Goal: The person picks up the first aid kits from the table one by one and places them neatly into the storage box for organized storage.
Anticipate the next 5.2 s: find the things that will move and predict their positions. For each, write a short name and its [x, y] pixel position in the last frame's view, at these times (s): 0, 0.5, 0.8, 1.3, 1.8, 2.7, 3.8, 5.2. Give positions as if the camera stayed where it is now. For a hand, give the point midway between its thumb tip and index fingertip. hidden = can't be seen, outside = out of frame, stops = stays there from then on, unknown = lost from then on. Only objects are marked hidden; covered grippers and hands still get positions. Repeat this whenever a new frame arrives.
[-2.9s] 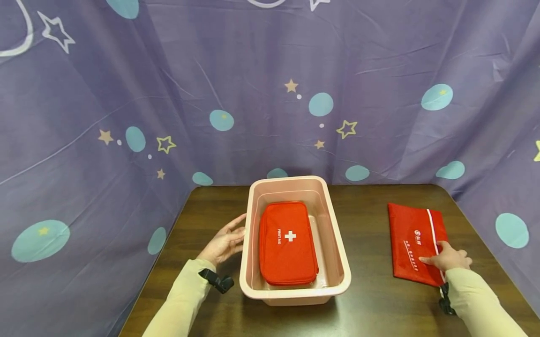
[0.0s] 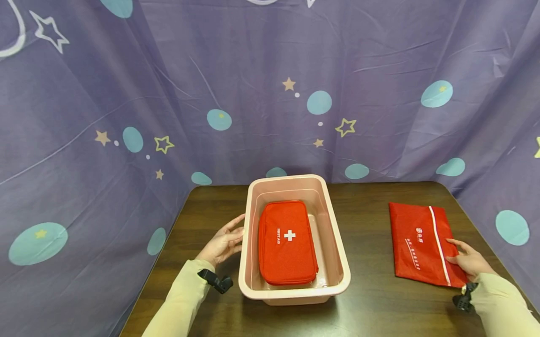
red flat pouch with white zipper: hidden hidden hidden [422, 242] [420, 238] [414, 228] [415, 221] [401, 208]

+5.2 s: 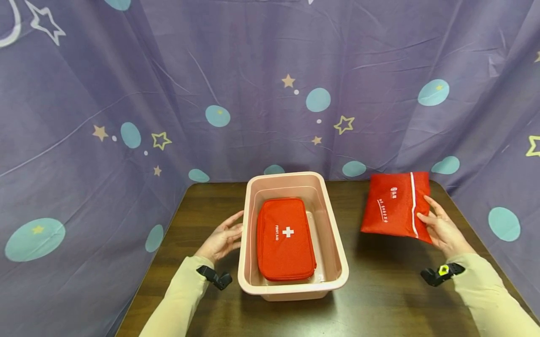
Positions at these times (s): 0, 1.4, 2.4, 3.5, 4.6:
red flat pouch with white zipper: [398, 205] [380, 192] [365, 180] [338, 178] [300, 193]
right hand: [415, 205] [399, 191] [384, 178] [357, 174] [316, 184]

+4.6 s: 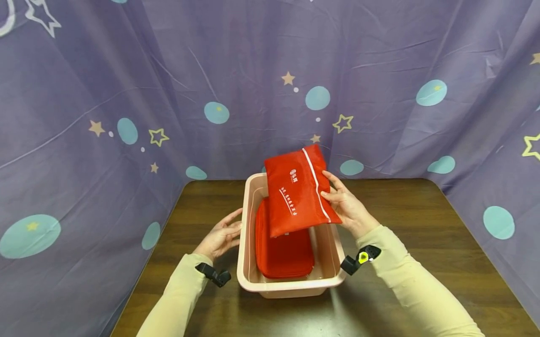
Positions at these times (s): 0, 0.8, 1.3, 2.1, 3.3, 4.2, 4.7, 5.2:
red flat pouch with white zipper: [300, 191] [288, 205] [283, 213] [281, 214] [278, 226] stops
right hand: [316, 182] [303, 194] [295, 199] [293, 198] [289, 211] [289, 214] [291, 207] [297, 206]

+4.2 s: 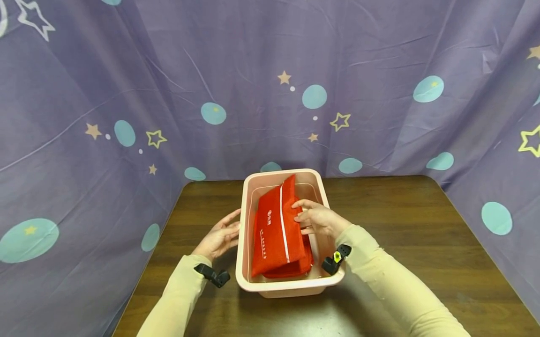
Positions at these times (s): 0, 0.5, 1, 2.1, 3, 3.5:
red flat pouch with white zipper: [276, 227] [277, 228] [277, 228] [281, 231] [286, 234] [286, 234]
right hand: [287, 213] [289, 207] [295, 205] [302, 208] [311, 207] [326, 210]

